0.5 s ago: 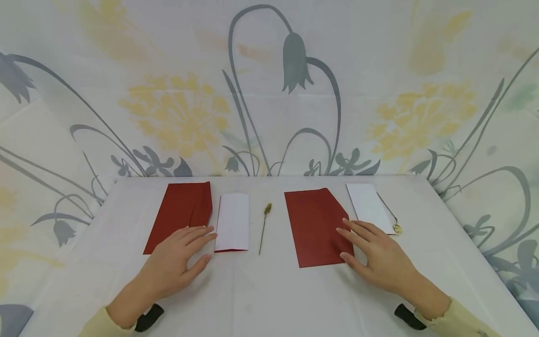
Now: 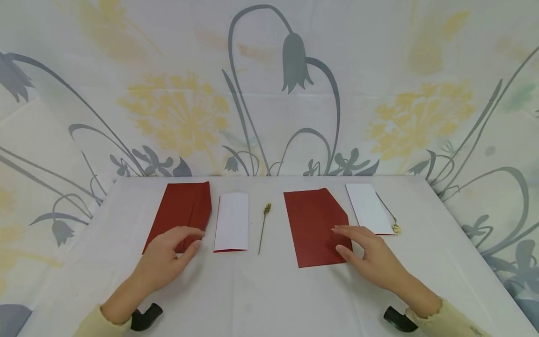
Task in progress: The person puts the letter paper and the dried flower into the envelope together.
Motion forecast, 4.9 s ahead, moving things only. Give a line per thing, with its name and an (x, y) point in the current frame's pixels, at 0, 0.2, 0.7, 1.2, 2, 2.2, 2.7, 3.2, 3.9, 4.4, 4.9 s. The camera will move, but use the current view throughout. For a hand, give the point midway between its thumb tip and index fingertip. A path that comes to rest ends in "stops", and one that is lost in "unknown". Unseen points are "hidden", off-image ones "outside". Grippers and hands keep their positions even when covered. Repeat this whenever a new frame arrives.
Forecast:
left hand: (205, 238) (196, 233) (181, 224) (191, 224) (200, 229) (201, 230) (201, 231) (201, 231) (200, 232) (199, 229) (194, 225)
right hand: (337, 239) (334, 238) (320, 236) (303, 233) (274, 227) (267, 224) (244, 219) (221, 212) (198, 213) (203, 216) (203, 217)

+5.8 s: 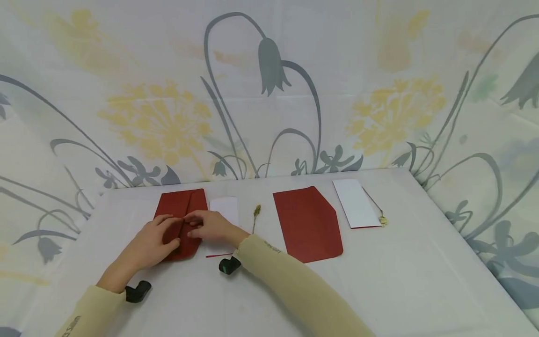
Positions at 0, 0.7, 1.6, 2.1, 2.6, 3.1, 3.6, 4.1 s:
left hand: (183, 229) (189, 236) stops
right hand: (190, 226) (189, 227) (191, 223) (202, 212) (229, 209) (237, 215) (232, 216) (231, 214)

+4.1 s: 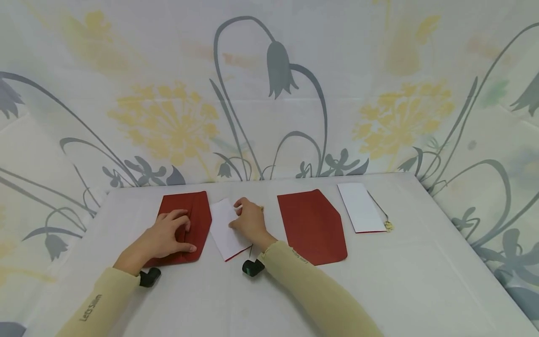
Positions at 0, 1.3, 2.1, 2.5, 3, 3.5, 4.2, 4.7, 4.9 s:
folded white letter paper: (230, 228) (233, 224) (236, 222) (238, 219) (239, 212) (231, 210) (211, 215) (205, 216) (204, 217)
right hand: (235, 216) (241, 211) (246, 213) (249, 210) (250, 206) (242, 202) (222, 211) (215, 213) (214, 214)

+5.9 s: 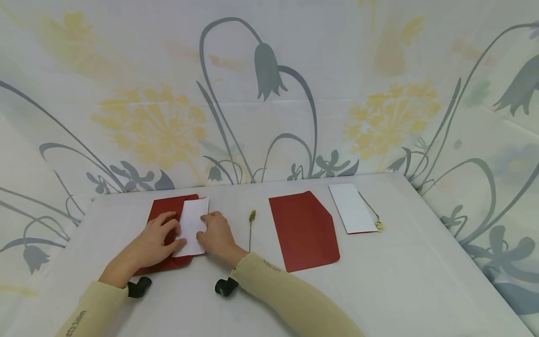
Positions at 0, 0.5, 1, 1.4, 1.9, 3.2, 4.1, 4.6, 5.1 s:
folded white letter paper: (192, 227) (188, 228) (188, 230) (189, 230) (187, 230) (182, 232) hidden hidden hidden
right hand: (204, 225) (199, 224) (198, 221) (200, 220) (198, 223) (190, 222) (185, 225) (189, 223) (197, 223)

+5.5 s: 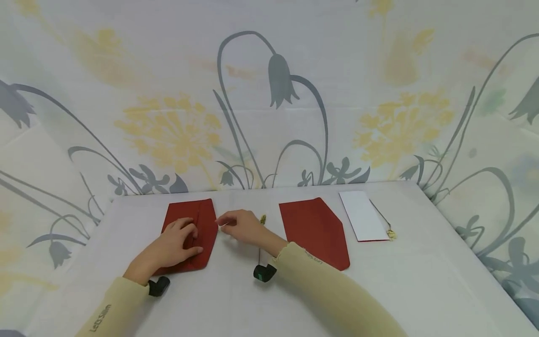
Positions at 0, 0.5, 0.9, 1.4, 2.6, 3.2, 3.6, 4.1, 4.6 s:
dried flower with slender head: (262, 225) (262, 225) (262, 225) (258, 233) (257, 237) (254, 234) (256, 231) (260, 232) (258, 236)
right hand: (223, 225) (247, 230) (253, 229) (264, 234) (258, 235) (259, 232) (259, 230) (259, 228) (256, 232)

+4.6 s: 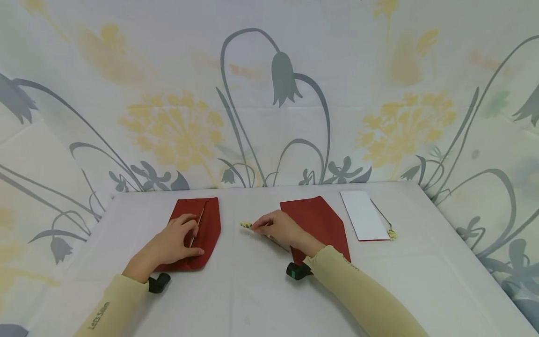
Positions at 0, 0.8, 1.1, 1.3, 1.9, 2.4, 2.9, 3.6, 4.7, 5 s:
dried flower with slender head: (262, 234) (243, 228) (237, 225) (231, 222) (217, 221) (216, 214) (208, 212) (210, 215) (204, 218) (204, 218)
right hand: (257, 230) (241, 224) (234, 218) (230, 216) (221, 214) (224, 206) (211, 212) (215, 210) (209, 215) (211, 215)

